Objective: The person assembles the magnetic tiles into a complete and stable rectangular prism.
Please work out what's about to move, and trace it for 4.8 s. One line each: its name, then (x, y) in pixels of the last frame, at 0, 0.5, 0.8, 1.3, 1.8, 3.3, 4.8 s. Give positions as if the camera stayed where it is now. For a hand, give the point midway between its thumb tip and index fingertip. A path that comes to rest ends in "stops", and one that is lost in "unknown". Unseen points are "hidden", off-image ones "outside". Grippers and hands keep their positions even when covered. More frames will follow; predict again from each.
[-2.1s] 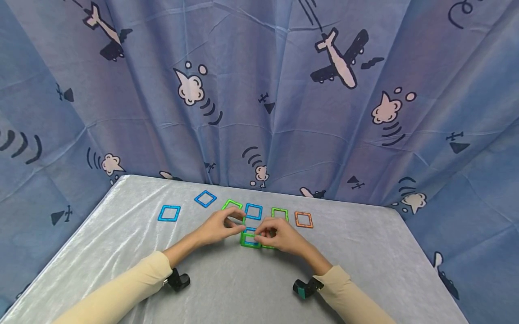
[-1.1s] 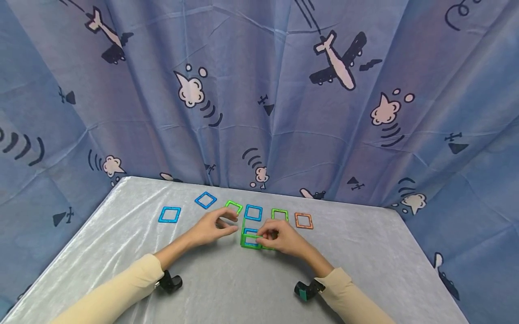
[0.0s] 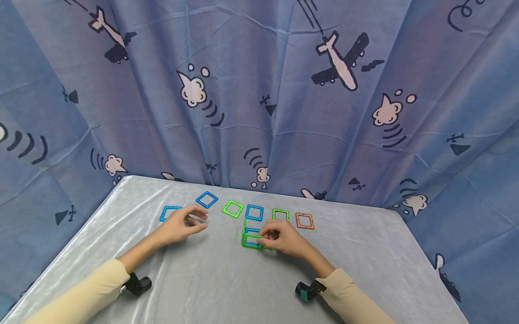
orange and dark blue square magnetic tile: (305, 221) (305, 221) (305, 221) (305, 221) (305, 221) (306, 222) (285, 241)
left hand: (216, 219) (213, 220) (208, 221) (207, 221) (216, 220) (255, 223) (256, 223)
right hand: (267, 240) (267, 240) (268, 240) (268, 241) (279, 238) (317, 230) (300, 238)

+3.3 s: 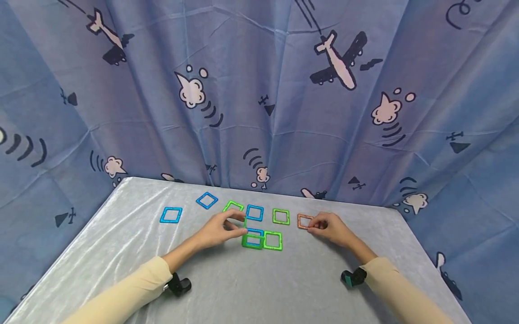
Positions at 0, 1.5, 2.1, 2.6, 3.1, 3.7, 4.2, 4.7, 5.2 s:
orange and dark blue square magnetic tile: (306, 221) (285, 241) (279, 246) (275, 244) stops
right hand: (317, 229) (300, 238) (293, 240) (288, 240) (288, 240) (286, 241) (289, 236) (291, 234) (287, 237)

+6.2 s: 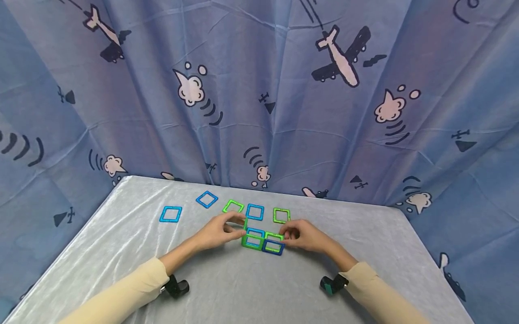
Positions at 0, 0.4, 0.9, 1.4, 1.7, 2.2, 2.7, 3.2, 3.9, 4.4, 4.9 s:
green and blue magnetic tile assembly: (258, 238) (258, 240) (258, 242) (260, 243) (261, 245) (262, 244) (262, 244) (264, 245) (265, 247) (269, 247) (271, 244)
orange and dark blue square magnetic tile: (273, 248) (271, 250) (266, 256) (260, 258) (253, 257) (253, 257) (253, 254) (250, 248) (248, 241) (253, 236) (257, 232)
left hand: (255, 225) (254, 227) (252, 228) (255, 225) (262, 222) (259, 232) (265, 248) (259, 246) (256, 239) (260, 234) (262, 228)
right hand: (289, 239) (290, 246) (289, 254) (289, 264) (286, 270) (290, 235) (282, 226) (287, 232) (293, 246) (297, 250) (298, 251)

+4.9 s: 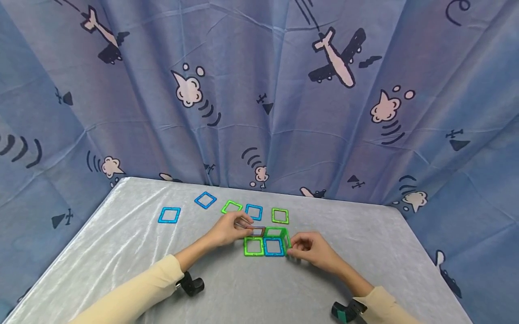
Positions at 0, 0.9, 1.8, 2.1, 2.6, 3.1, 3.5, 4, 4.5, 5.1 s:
left hand: (261, 228) (262, 224) (227, 233) (216, 232) (192, 225) (178, 219) (181, 219) (183, 222) (182, 220) (176, 209)

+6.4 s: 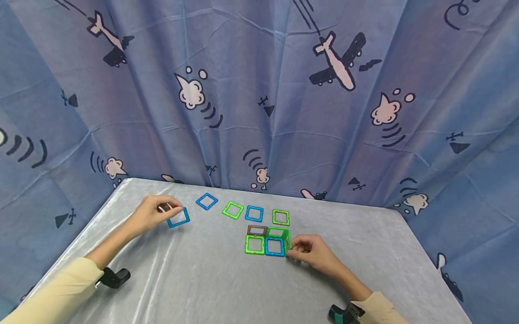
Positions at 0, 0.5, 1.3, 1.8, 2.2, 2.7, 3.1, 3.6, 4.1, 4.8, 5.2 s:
blue square magnetic tile: (178, 217) (192, 223) (218, 231) (243, 244) (251, 249) (261, 252) (269, 254) (274, 256) (276, 255) stops
left hand: (191, 209) (206, 215) (229, 227) (256, 240) (264, 244) (274, 248) (283, 249) (289, 251) stops

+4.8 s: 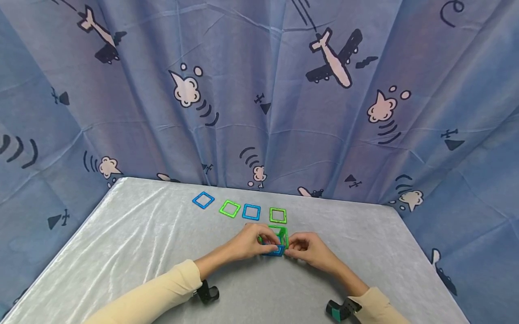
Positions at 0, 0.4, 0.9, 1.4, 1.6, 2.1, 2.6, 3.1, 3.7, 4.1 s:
left hand: (288, 247) (289, 247) (289, 246) (289, 247) (290, 247) (290, 247) (284, 245) (250, 241) (203, 229) (196, 225)

